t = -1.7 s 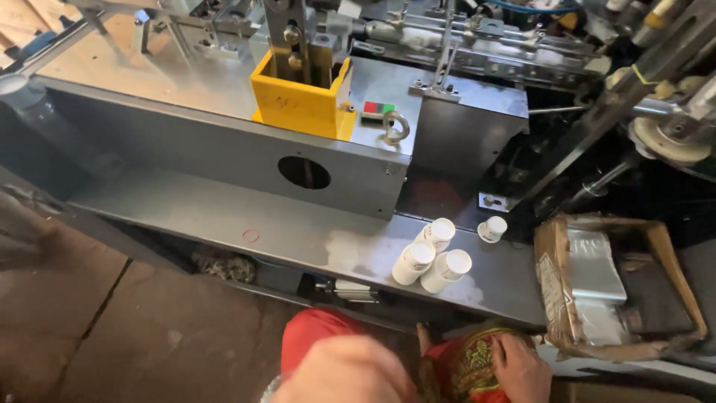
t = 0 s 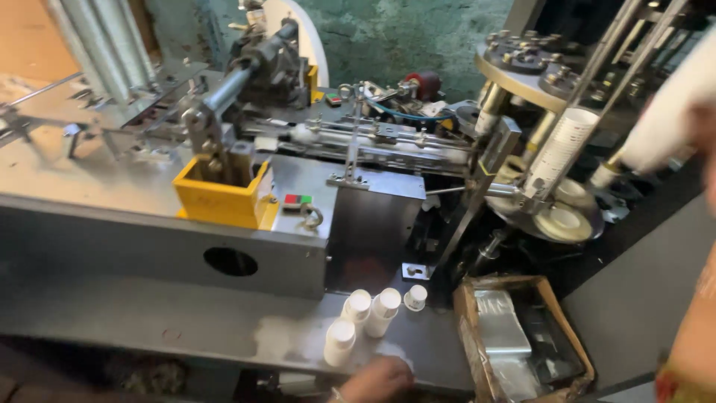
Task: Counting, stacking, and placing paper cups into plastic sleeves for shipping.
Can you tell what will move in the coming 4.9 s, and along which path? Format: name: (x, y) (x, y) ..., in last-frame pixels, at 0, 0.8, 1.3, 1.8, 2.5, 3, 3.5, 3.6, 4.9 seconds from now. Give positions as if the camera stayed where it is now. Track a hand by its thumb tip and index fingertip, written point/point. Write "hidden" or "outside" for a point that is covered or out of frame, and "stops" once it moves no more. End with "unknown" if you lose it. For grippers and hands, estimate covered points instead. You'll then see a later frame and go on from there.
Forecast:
long stack of white paper cups: hidden (413, 364) (440, 337) (432, 335) (414, 329) (428, 320) (403, 358) (394, 356) (364, 347)
left hand: (406, 370)/(405, 369) (314, 350)/(338, 324) (410, 396)/(395, 362) (385, 381)/(377, 365) (381, 368)/(378, 379) (389, 355)/(392, 370) (375, 385)/(373, 388) (367, 384)/(367, 383) (387, 389)/outside

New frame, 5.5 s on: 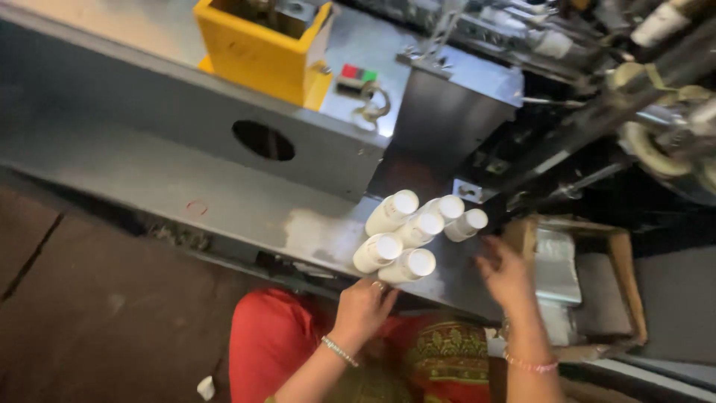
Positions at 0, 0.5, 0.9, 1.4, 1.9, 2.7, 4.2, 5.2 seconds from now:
long stack of white paper cups: (407, 266) (407, 266) (407, 266) (424, 237) (424, 227) stops
stack of printed white paper cups: hidden outside outside hidden hidden (436, 276) (414, 254) (398, 247)
left hand: (397, 292)/(387, 291) (392, 300)/(387, 300) (382, 304)/(378, 302) (415, 268)/(414, 267) (421, 281)/(425, 287) (422, 296)/(407, 268) (390, 290)/(400, 274) (365, 348)/(363, 348)
right hand: (475, 258)/(487, 236) (540, 266)/(537, 251) outside outside unknown

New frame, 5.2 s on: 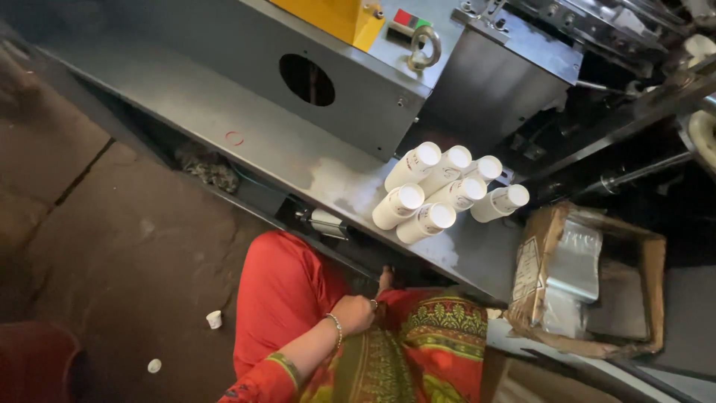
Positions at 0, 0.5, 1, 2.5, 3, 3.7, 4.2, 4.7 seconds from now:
stack of printed white paper cups: (425, 223) (425, 223) (425, 223) (447, 287) (456, 285) (459, 290) stops
left hand: (371, 311)/(369, 311) (367, 309)/(364, 310) (381, 282)/(375, 278) (443, 306)/(428, 277) (436, 306)/(432, 270) stops

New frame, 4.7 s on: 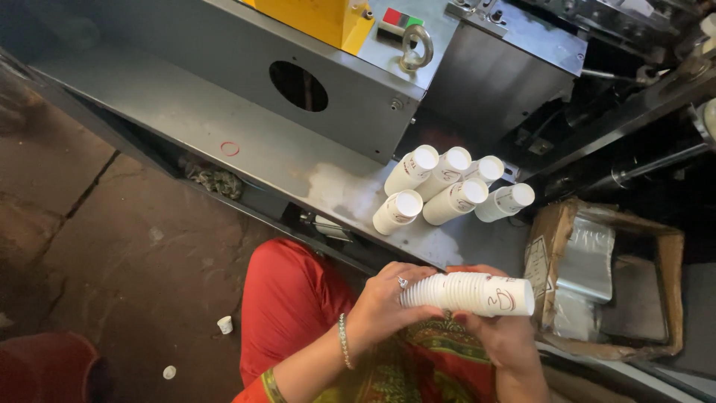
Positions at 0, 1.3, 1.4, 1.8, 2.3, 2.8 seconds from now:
stack of printed white paper cups: (467, 293) (489, 298) (494, 297) (501, 292) (439, 251) (428, 241)
left hand: (439, 315)/(435, 274) (438, 313)/(435, 274) (435, 310)/(433, 272) (442, 311)/(434, 268) (400, 265)/(397, 251) (391, 241)/(383, 212)
right hand: (455, 319)/(465, 274) (471, 308)/(495, 275) (475, 310)/(496, 274) (483, 307)/(503, 269) (429, 265)/(443, 237) (424, 257)/(423, 233)

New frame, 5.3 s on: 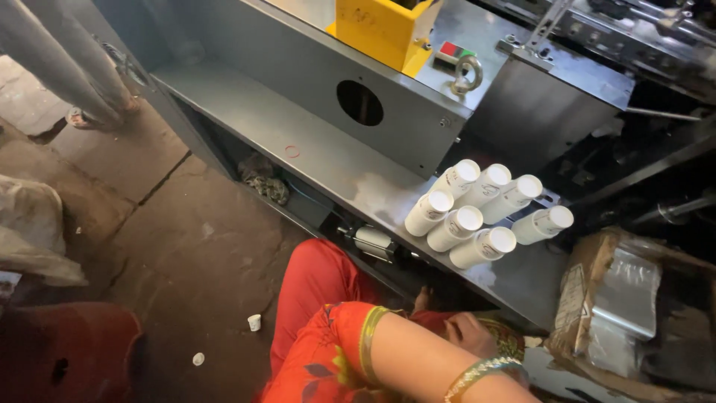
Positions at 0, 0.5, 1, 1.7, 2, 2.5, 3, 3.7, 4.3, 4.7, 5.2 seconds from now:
stack of printed white paper cups: (482, 247) (482, 247) (482, 247) (482, 247) (482, 247) (482, 247) (482, 247) (491, 368) outside hidden hidden
clear plastic sleeve: hidden hidden (640, 291) (521, 366) (512, 367) (492, 349) (534, 275) (474, 359) outside hidden hidden
clear plastic sleeve: hidden hidden hidden hidden hidden hidden hidden hidden hidden (644, 293) (572, 346)

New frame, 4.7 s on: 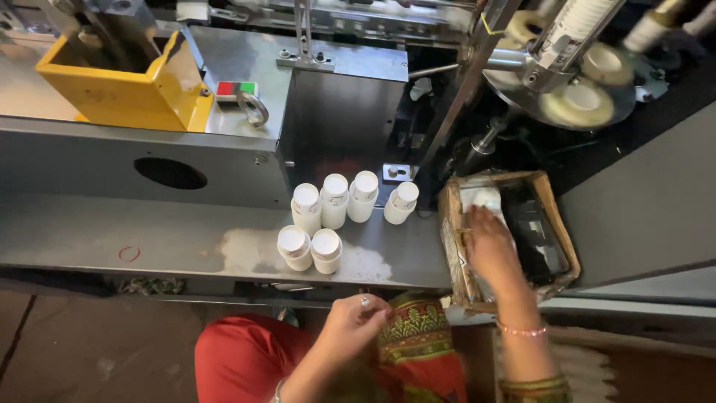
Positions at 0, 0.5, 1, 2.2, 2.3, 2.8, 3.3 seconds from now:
short stack of white paper cups: (362, 196) (362, 196) (362, 196) (362, 196) (362, 196) (352, 261) (346, 261)
clear plastic sleeve: (484, 213) (454, 289) (404, 333) (378, 335) (386, 346) (389, 357) (388, 353)
left hand: (385, 315)/(387, 311) (401, 291)/(402, 283) (340, 304)/(345, 299) (370, 303)/(369, 311) (376, 308)/(369, 316) (378, 338)/(380, 332) (372, 327)/(383, 302)
right hand: (469, 239)/(471, 217) (476, 298)/(467, 285) (437, 304)/(434, 297) (398, 318)/(397, 311) (389, 254)/(393, 251) (365, 269)/(371, 246) (401, 332)/(401, 325)

